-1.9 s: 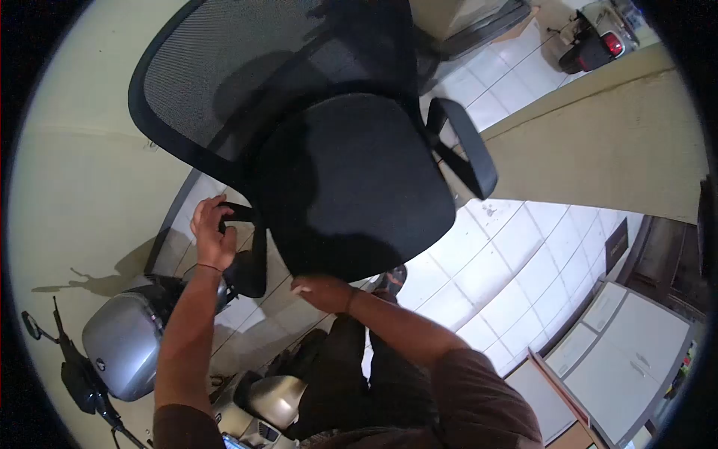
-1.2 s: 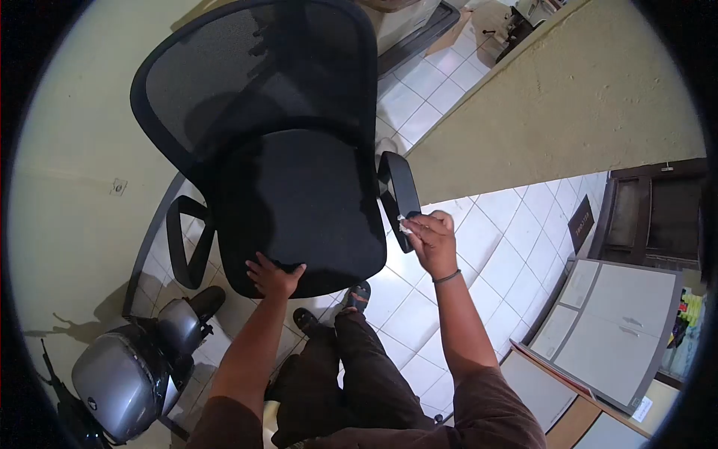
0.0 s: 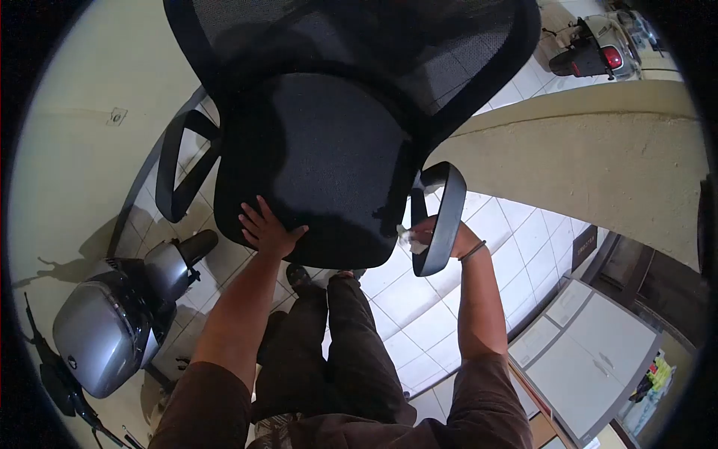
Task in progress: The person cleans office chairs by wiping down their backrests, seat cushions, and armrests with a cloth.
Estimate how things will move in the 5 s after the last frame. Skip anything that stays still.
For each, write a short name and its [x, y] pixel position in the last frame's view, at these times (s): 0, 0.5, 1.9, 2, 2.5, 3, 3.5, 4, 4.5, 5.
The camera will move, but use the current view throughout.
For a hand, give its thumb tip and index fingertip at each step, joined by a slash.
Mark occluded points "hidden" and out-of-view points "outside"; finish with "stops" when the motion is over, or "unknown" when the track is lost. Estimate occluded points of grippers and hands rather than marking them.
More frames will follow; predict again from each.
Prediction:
black mesh office chair: [331, 118] hidden [297, 107] [294, 107] [292, 115] [316, 138] [387, 204] [370, 205] [365, 213] [383, 284]
small white cloth: [408, 237] [414, 190] [416, 220] [417, 207] [431, 231] [417, 242] [419, 254] [407, 264] [484, 386] outside
right hand: [420, 239]/[415, 229] [422, 188]/[422, 180] [418, 223]/[416, 216] [421, 211]/[418, 206] [430, 240]/[432, 234] [413, 248]/[417, 242] [415, 269]/[412, 261] [401, 278]/[399, 269] [482, 388]/[490, 380] outside

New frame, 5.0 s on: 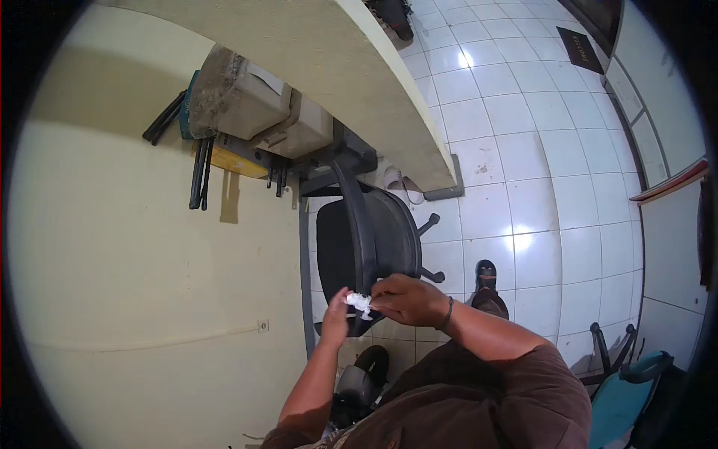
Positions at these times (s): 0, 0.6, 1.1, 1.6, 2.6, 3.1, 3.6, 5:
black mesh office chair: [365, 241] [369, 268] [381, 236] [378, 226] [373, 220] [369, 212] [362, 213] [379, 302]
small white cloth: [359, 303] [370, 197] [371, 286] [394, 248] [396, 251] [398, 260] [371, 200] [388, 229]
left hand: [348, 303]/[349, 292] [344, 333]/[341, 310] [357, 290]/[358, 276] [350, 262]/[359, 254] [352, 262]/[354, 253] [358, 264]/[357, 255] [358, 287]/[355, 277] [353, 279]/[353, 275]
right hand: [380, 302]/[377, 297] [370, 207]/[364, 206] [373, 299]/[372, 294] [391, 260]/[393, 250] [404, 256]/[401, 254] [406, 255]/[403, 254] [375, 195]/[374, 195] [395, 235]/[395, 230]

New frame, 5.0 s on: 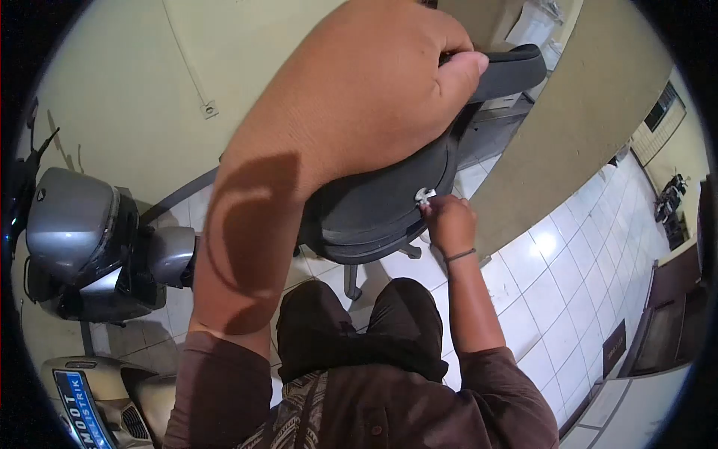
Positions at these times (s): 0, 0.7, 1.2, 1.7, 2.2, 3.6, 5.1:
black mesh office chair: [387, 191] [357, 201] [383, 175] [390, 175] [392, 177] [382, 168] [366, 187]
small white cloth: [424, 199] [323, 228] [428, 191] [457, 157] [449, 153] [484, 127] [493, 87]
left hand: [497, 54]/[463, 75] [470, 61]/[440, 66] [350, 49]/[360, 43] [290, 48]/[313, 49] [344, 51]/[350, 49] [353, 41]/[362, 42] [470, 58]/[441, 63]
right hand: [421, 212]/[426, 211] [333, 236]/[329, 229] [440, 192]/[437, 191] [465, 167]/[466, 166] [459, 158]/[460, 156] [477, 137]/[483, 135] [481, 89]/[482, 90]

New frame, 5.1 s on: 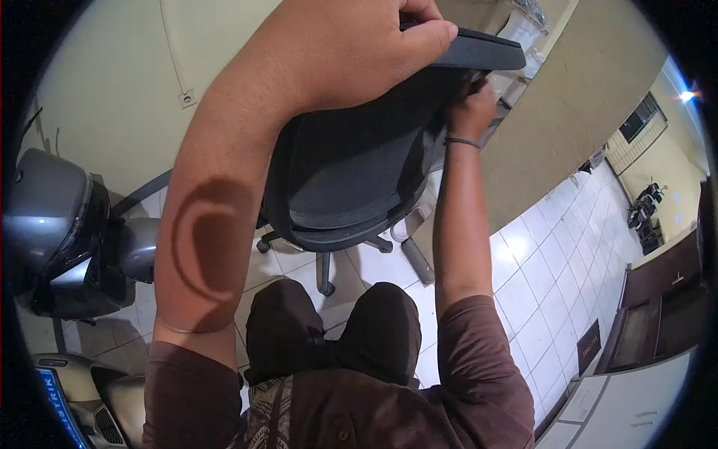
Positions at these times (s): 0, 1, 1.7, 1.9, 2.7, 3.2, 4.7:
black mesh office chair: [359, 152] [344, 167] [345, 172] [347, 177] [375, 185] [367, 185] [340, 160]
small white cloth: [476, 85] [431, 133] [430, 139] [495, 82] [438, 147] [410, 179] [433, 136]
left hand: [472, 32]/[441, 40] [446, 33]/[428, 32] [437, 32]/[422, 41] [466, 32]/[429, 47] [478, 43]/[447, 47] [482, 39]/[444, 44] [449, 30]/[412, 39]
right hand: [463, 87]/[465, 88] [438, 130]/[441, 129] [433, 136]/[437, 136] [481, 88]/[482, 89] [430, 93]/[433, 92] [419, 178]/[414, 176] [435, 135]/[441, 127]

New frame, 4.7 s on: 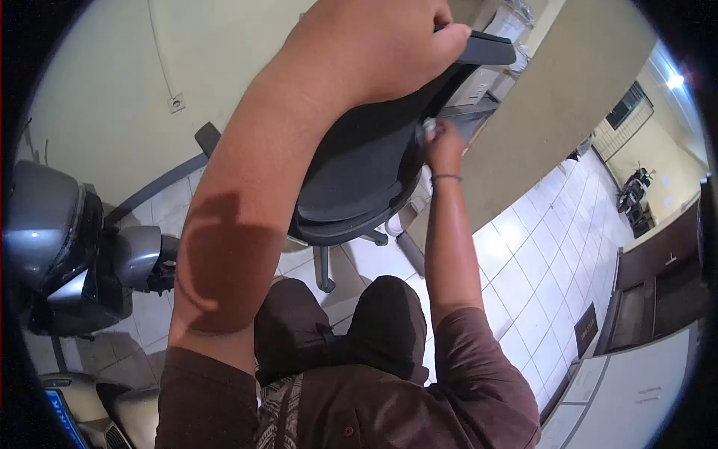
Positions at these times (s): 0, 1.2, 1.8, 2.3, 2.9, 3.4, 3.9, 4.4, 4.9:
black mesh office chair: [361, 152] [339, 150] [341, 143] [343, 141] [350, 139] [373, 141] [366, 140] [332, 150] [320, 148]
small white cloth: [427, 130] [402, 146] [328, 174] [327, 182] [445, 100] [455, 137] [422, 128] [423, 128] [421, 138]
left hand: [463, 35]/[426, 40] [430, 20]/[397, 30] [429, 17]/[398, 27] [422, 18]/[393, 27] [409, 15]/[380, 30] [390, 17]/[370, 21] [412, 24]/[390, 22] [418, 16]/[388, 21] [409, 15]/[379, 25]
right hand: [430, 129]/[435, 121] [391, 146]/[396, 142] [317, 192]/[319, 181] [327, 190]/[330, 179] [428, 112]/[436, 111] [448, 136]/[452, 137] [422, 131]/[421, 132] [419, 135]/[421, 135] [421, 140]/[423, 137]

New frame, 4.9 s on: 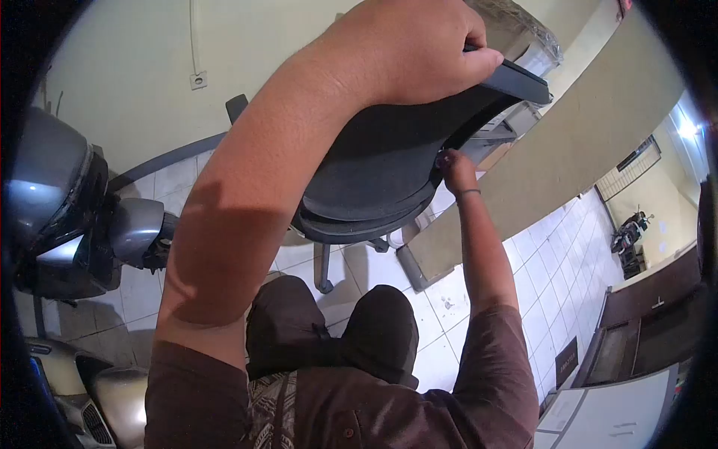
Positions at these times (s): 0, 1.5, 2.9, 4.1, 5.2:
black mesh office chair: [379, 157] [392, 155] [399, 152] [364, 156] [356, 156]
small white cloth: [442, 158] [398, 220] [412, 165] [410, 205] [397, 219]
left hand: [491, 56]/[457, 55] [471, 43]/[440, 54] [388, 3]/outside outside outside
right hand: [442, 160]/[443, 158] [399, 219]/[402, 217] [408, 182]/[418, 167] [418, 211]/[423, 203] [399, 228]/[400, 224]

